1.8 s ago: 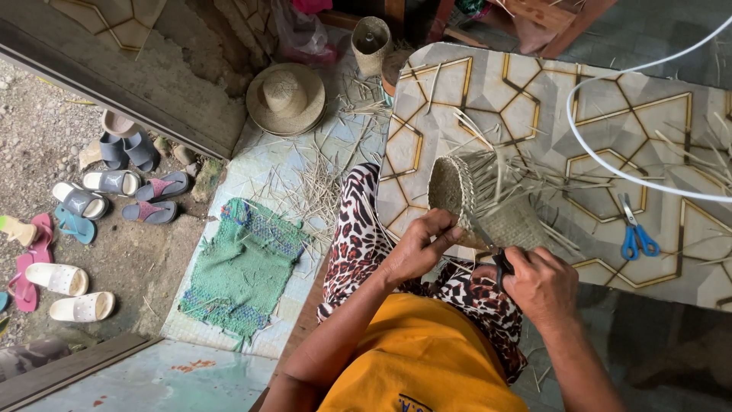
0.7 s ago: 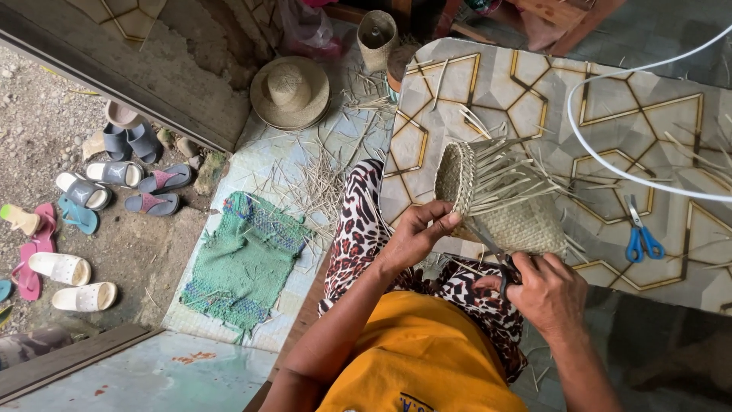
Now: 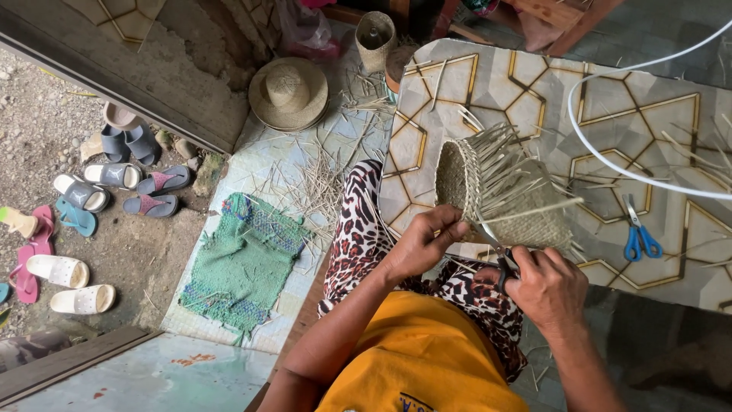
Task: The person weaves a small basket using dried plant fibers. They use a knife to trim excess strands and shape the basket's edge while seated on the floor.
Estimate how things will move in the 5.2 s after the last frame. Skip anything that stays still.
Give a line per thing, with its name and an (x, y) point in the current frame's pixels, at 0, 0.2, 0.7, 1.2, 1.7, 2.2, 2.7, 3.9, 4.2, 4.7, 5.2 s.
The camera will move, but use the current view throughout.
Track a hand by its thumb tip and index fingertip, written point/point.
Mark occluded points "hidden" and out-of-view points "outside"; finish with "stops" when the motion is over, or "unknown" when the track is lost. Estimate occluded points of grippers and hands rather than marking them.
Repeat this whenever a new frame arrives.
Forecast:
small woven straw basket: (495, 195) (490, 197) (485, 197) (484, 200) (481, 193) (481, 190) (479, 194) (468, 193) (460, 194) (463, 204) (466, 199)
black-handled scissors: (502, 254) (500, 252) (500, 251) (500, 252) (500, 251) (496, 250) (494, 248) (490, 250) (485, 252) (486, 252) (492, 254)
left hand: (471, 225)/(464, 238) (469, 231)/(461, 242) (472, 232)/(463, 245) (471, 233)/(465, 243) (450, 217)/(453, 222) (448, 211)/(446, 225) (457, 221)/(453, 238) (442, 208)/(446, 222) (442, 214)/(443, 231) (445, 224)/(443, 243) (439, 215)/(448, 220)
right hand: (509, 262)/(518, 259) (509, 260)/(519, 255) (507, 262)/(523, 253) (505, 261)/(523, 258) (511, 260)/(520, 268) (497, 254)/(511, 252) (489, 254)/(514, 249) (508, 259)/(509, 254) (468, 262)/(500, 252) (489, 253)/(503, 254) (495, 266)/(505, 259)

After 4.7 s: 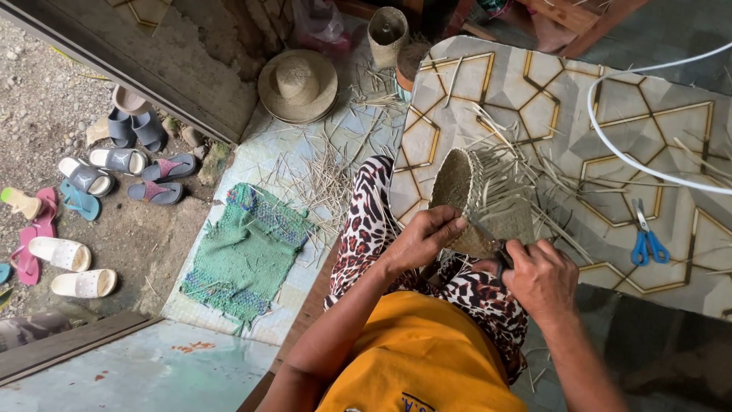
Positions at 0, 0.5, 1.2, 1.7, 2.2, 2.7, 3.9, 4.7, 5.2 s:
small woven straw basket: (480, 200) (483, 195) (485, 194) (485, 189) (477, 200) (485, 214) (491, 163) (487, 165) (493, 168)
black-handled scissors: (498, 251) (504, 253) (504, 255) (496, 245) (492, 243) (494, 247) (503, 224) stops
left hand: (461, 220)/(458, 238) (455, 210)/(463, 216) (454, 209)/(462, 215) (458, 206)/(467, 214) (459, 220)/(463, 234) (466, 231)/(466, 245) (463, 178)/(458, 195) (469, 176)/(460, 196) (476, 188)/(461, 206)
right hand: (501, 251)/(515, 253) (507, 264)/(517, 258) (516, 269)/(518, 257) (514, 255)/(511, 249) (475, 268)/(512, 246) (496, 254)/(515, 254) (489, 240)/(520, 223) (484, 245)/(520, 222) (483, 236)/(521, 217)

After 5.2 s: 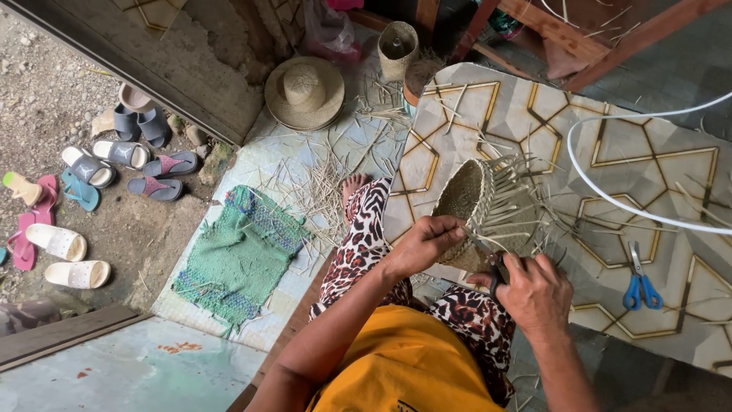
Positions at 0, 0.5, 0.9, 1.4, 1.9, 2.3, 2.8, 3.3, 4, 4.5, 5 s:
left hand: (465, 232)/(448, 248) (460, 224)/(460, 241) (448, 217)/(446, 236) (453, 221)/(456, 240) (457, 225)/(457, 246) (459, 230)/(459, 247) (464, 236)/(470, 243) (464, 241)/(472, 247) (456, 237)/(459, 249) (463, 247)/(470, 249) (464, 243)/(463, 255)
right hand: (471, 276)/(510, 260) (469, 288)/(509, 274) (481, 279)/(512, 281) (471, 289)/(512, 275) (476, 290)/(515, 272) (475, 290)/(516, 269) (478, 290)/(513, 259) (468, 288)/(506, 262) (466, 285)/(502, 265) (464, 285)/(504, 258) (503, 278)/(503, 267)

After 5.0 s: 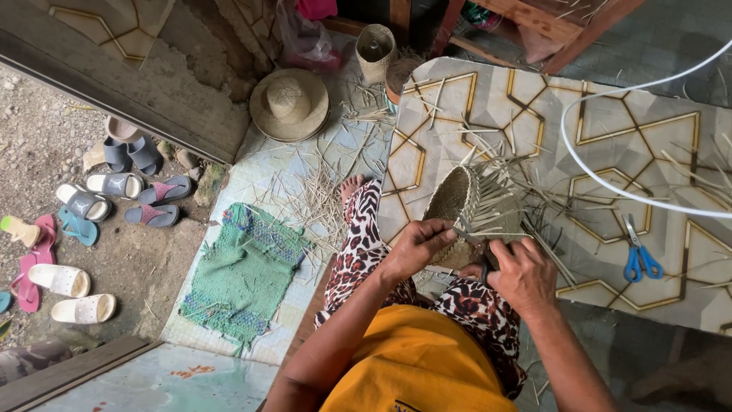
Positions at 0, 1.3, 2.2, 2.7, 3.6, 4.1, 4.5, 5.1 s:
small woven straw basket: (470, 217) (471, 222) (463, 217) (470, 223) (472, 230) stops
left hand: (454, 235)/(455, 247) (452, 228)/(461, 232) (439, 212)/(452, 214) (449, 223)/(460, 226) (453, 237)/(454, 251) (461, 243)/(453, 262) (453, 238)/(459, 248) (448, 226)/(458, 231)
right hand: (500, 265)/(499, 255) (469, 278)/(502, 258) (495, 269)/(507, 270) (472, 276)/(504, 261) (487, 270)/(499, 260) (464, 281)/(499, 254) (504, 272)/(500, 261) (493, 271)/(505, 270)

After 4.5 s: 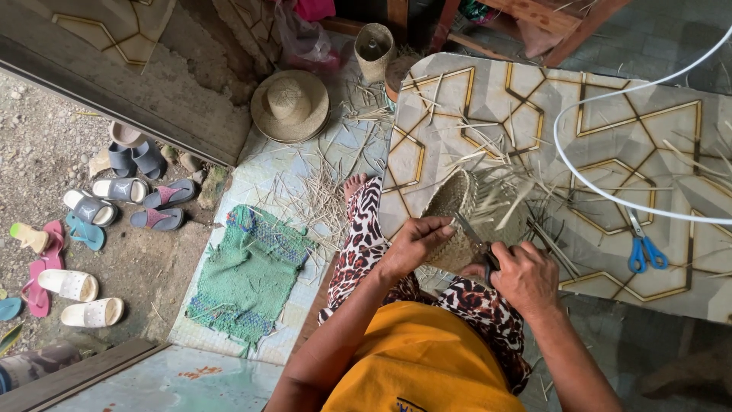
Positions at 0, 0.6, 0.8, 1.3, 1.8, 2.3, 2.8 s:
black-handled scissors: (483, 248) (489, 255) (489, 258) (484, 254) (490, 262) stops
left hand: (452, 230)/(458, 241) (446, 219)/(456, 224) (451, 223)/(461, 227) (455, 232)/(460, 240) (446, 221)/(456, 225) (450, 223)/(459, 229) (451, 225)/(464, 230)
right hand: (505, 265)/(501, 253) (493, 264)/(505, 262) (475, 274)/(504, 261) (468, 278)/(505, 258) (486, 277)/(508, 271) (473, 284)/(508, 267) (473, 283)/(508, 265)

